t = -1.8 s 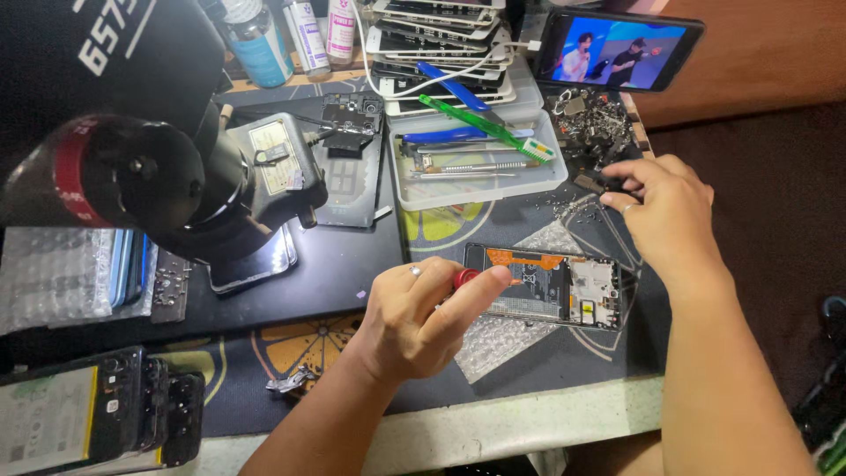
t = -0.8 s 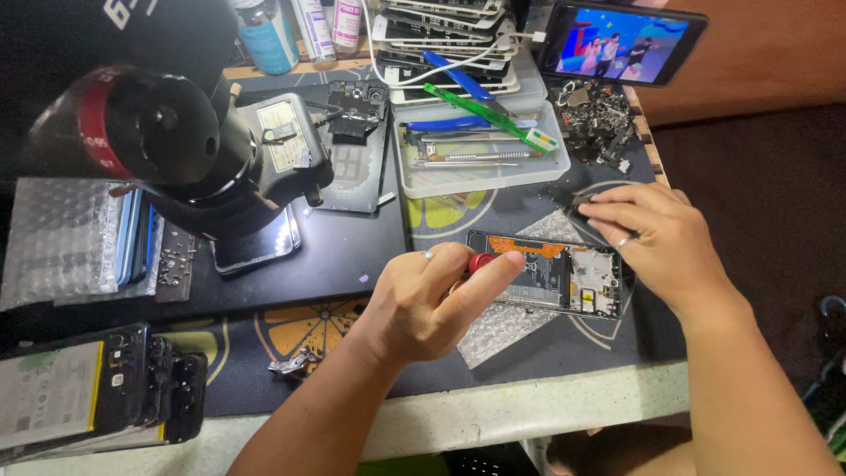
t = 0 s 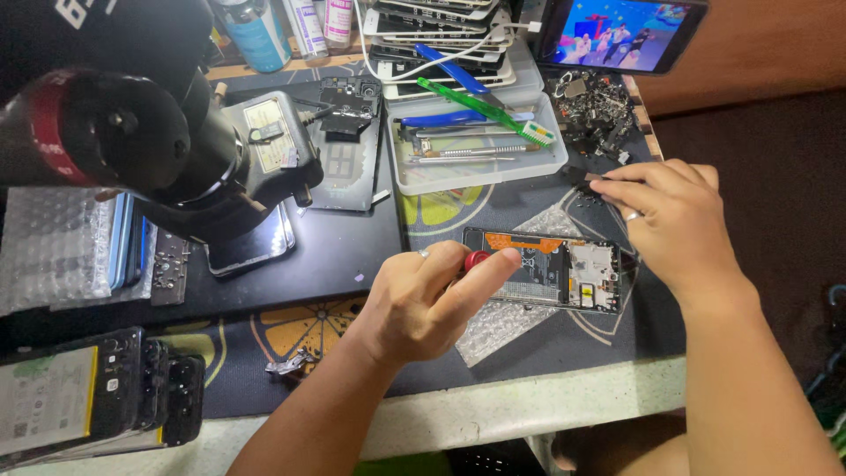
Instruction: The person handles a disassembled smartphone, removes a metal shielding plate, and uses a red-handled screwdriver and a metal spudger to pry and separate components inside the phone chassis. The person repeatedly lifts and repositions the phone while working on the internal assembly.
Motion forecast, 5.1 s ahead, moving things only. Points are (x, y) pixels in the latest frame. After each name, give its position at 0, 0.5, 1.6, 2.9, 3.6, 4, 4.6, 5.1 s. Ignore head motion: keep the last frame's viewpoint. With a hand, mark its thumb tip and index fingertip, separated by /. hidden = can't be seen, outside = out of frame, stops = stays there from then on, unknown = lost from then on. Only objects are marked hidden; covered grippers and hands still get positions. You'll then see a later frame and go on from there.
disassembled smartphone chassis: (543, 270) (543, 270) (543, 270) (543, 270) (543, 270) (543, 270) (543, 270) (521, 256)
red-capped screwdriver: (473, 262) (473, 262) hidden hidden hidden hidden hidden (441, 251)
small black phone component: (582, 177) (592, 176) (586, 181) (624, 174) (622, 190) (615, 178) (587, 172) (587, 172)
left hand: (482, 273)/(510, 253) (481, 269)/(509, 253) (485, 287)/(520, 255) (477, 286)/(517, 248) (476, 287)/(526, 251) (484, 285)/(529, 249) (481, 249)/(488, 224) (440, 227)/(435, 203)
right hand: (609, 203)/(592, 186) (621, 204)/(599, 186) (609, 211)/(592, 195) (646, 211)/(628, 189) (643, 213)/(626, 196) (632, 199)/(622, 181) (606, 185)/(609, 171) (514, 313)/(499, 222)

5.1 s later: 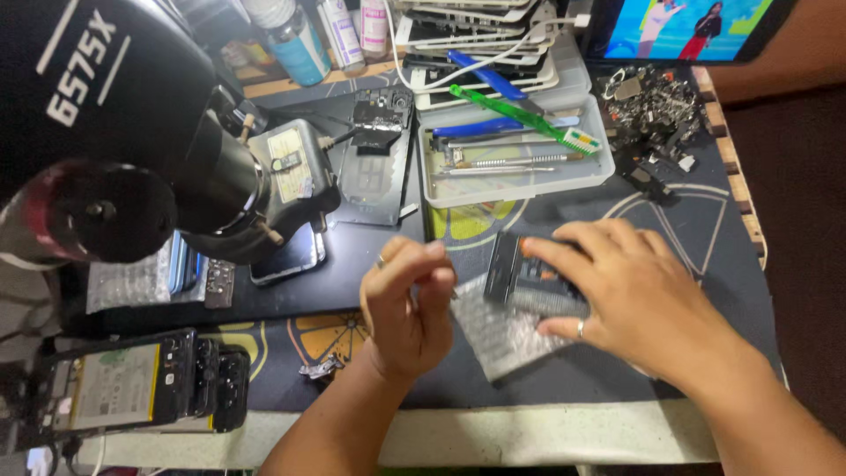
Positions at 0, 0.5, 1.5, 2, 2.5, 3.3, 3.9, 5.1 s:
disassembled smartphone chassis: (555, 278) (571, 273) (523, 283) (526, 275) (540, 257) (538, 245) (555, 251) (576, 263)
red-capped screwdriver: (447, 288) (482, 290) (424, 285) (401, 238) (452, 216) (479, 269) (427, 249) (483, 241)
bubble wrap sheet with writing: (513, 331) (507, 287) (546, 209) stops
left hand: (450, 262)/(440, 243) (477, 320)/(481, 300) (441, 273)/(422, 249) (442, 248)/(402, 200) (458, 228)/(422, 194) (490, 276)/(454, 247) (445, 258)/(375, 251) (505, 252)/(495, 220)
right hand: (544, 338)/(530, 241) (560, 319)/(558, 234) (509, 328)/(499, 252) (508, 321)/(515, 231) (514, 315)/(520, 229) (529, 307)/(521, 235) (636, 198)/(645, 202) (630, 259)/(636, 246)

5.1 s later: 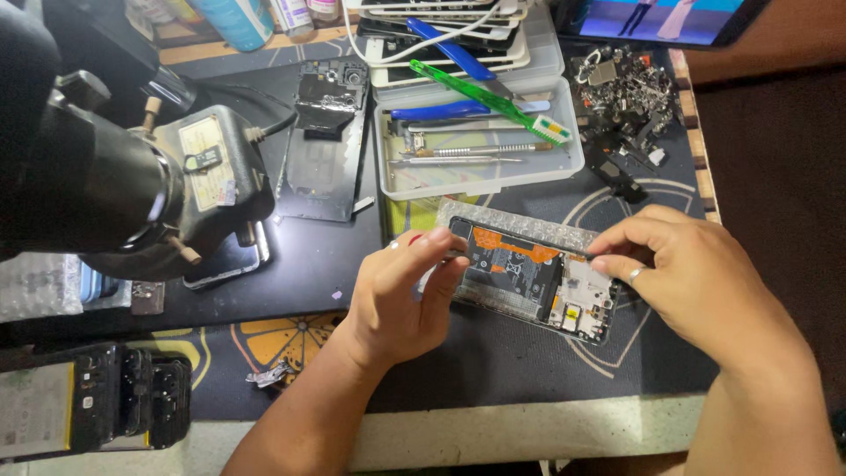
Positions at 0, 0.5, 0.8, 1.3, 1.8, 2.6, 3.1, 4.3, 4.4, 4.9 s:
disassembled smartphone chassis: (529, 279) (535, 275) (532, 272) (541, 227) (530, 227) (564, 217) (561, 246) (520, 275) (520, 276) (516, 286)
red-capped screwdriver: (430, 249) (425, 243) (418, 244) (407, 246) (405, 264) (479, 325) (514, 399) (410, 239) (410, 236) (413, 232)
left hand: (456, 257)/(440, 230) (457, 254)/(438, 227) (440, 258)/(405, 237) (449, 238)/(435, 218) (444, 253)/(429, 243) (518, 317)/(496, 265) (551, 376)/(540, 334) (467, 247)/(473, 237) (465, 245)/(470, 238) (464, 248)/(468, 245)
right hand: (589, 262)/(597, 247) (597, 255)/(600, 243) (603, 262)/(595, 219) (646, 228)/(648, 227) (650, 222)/(655, 219) (607, 204)/(584, 171) (587, 206)/(536, 171) (523, 250)/(572, 188) (521, 252)/(575, 190) (513, 253)/(559, 193)

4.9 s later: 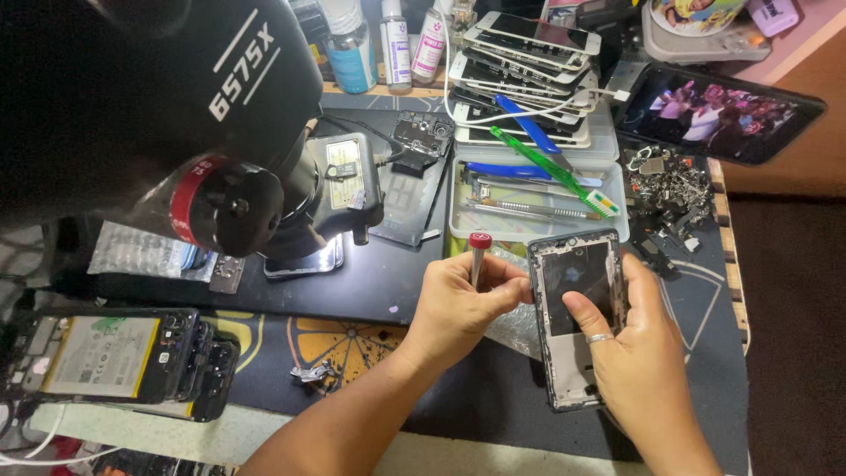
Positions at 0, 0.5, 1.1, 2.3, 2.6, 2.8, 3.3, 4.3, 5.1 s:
disassembled smartphone chassis: (580, 319) (579, 336) (586, 343) (666, 305) (663, 311) (682, 307) (690, 291) (700, 285) (655, 314)
red-capped screwdriver: (477, 263) (488, 271) (508, 279) (486, 261) (483, 260) (485, 263) (478, 261) (479, 266) (474, 267)
left hand: (522, 285)/(523, 283) (532, 300)/(526, 273) (530, 315)/(520, 275) (514, 276)/(521, 280) (516, 274)/(515, 281) (519, 277)/(517, 279) (518, 277)/(508, 279) (518, 288)/(504, 289) (472, 276)/(461, 274)
right hand: (568, 295)/(610, 251) (571, 299)/(570, 265) (571, 309)/(572, 264) (677, 265)/(617, 246) (680, 272)/(597, 247) (719, 251)/(593, 247) (735, 248)/(603, 228) (763, 270)/(622, 208) (701, 252)/(592, 229)

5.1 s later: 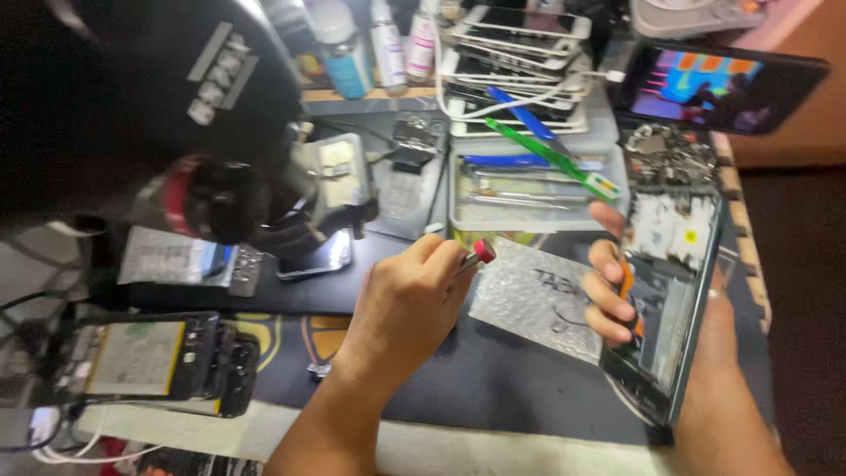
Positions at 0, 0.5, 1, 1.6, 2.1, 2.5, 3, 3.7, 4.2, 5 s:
disassembled smartphone chassis: (661, 299) (644, 315) (594, 318) (591, 325) (622, 309) (625, 306) (625, 287) (622, 302) (624, 305) (627, 286)
red-capped screwdriver: (471, 260) (418, 233) (514, 293) (487, 268) (590, 342) (606, 343) (536, 287) (557, 284) (569, 275) (560, 312)
left hand: (469, 269)/(458, 268) (402, 257)/(406, 256) (550, 305)/(552, 298) (539, 285)/(539, 261) (596, 352)/(605, 284) (604, 359)/(616, 278) (556, 285)/(569, 263) (574, 284)/(590, 263) (577, 287)/(572, 267) (548, 301)/(578, 272)
right hand: (705, 231)/(591, 215) (675, 244)/(560, 239) (595, 267)/(582, 243) (596, 261)/(554, 268) (596, 252)/(539, 260) (599, 238)/(536, 255) (633, 240)/(576, 268) (604, 255)/(571, 288) (591, 259)/(570, 297) (639, 246)/(577, 269)

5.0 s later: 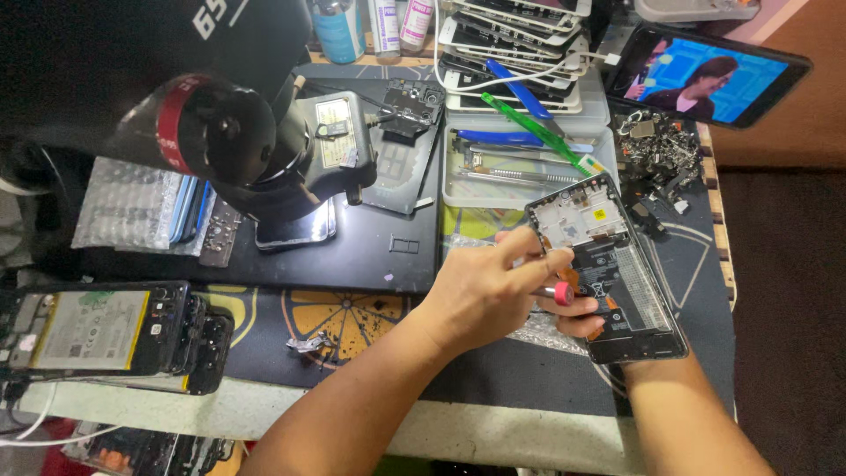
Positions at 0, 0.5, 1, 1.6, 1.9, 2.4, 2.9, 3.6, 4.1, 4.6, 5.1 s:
disassembled smartphone chassis: (605, 270) (636, 266) (653, 262) (644, 259) (645, 261) (651, 261) (579, 273) (576, 303) (576, 304) (583, 297) (591, 297)
red-capped screwdriver: (547, 291) (527, 281) (589, 328) (607, 330) (605, 325) (604, 325) (474, 240) (472, 227) (471, 227) (476, 230) (482, 233)
left hand: (535, 281)/(567, 252) (533, 278)/(574, 246) (617, 354)/(609, 239) (610, 338)/(635, 241) (596, 327)/(640, 245) (603, 335)/(626, 240) (531, 240)/(539, 224) (525, 249)/(528, 234) (527, 253)/(531, 238) (532, 258)/(533, 239) (534, 260)/(535, 244)
right hand: (617, 233)/(561, 253) (639, 213)/(543, 213) (657, 222)/(568, 189) (650, 208)/(567, 188) (634, 214)/(559, 194) (639, 215)/(566, 195) (616, 227)/(598, 218) (587, 244)/(565, 247) (587, 245)/(567, 246) (606, 244)/(595, 241) (610, 254)/(616, 249)

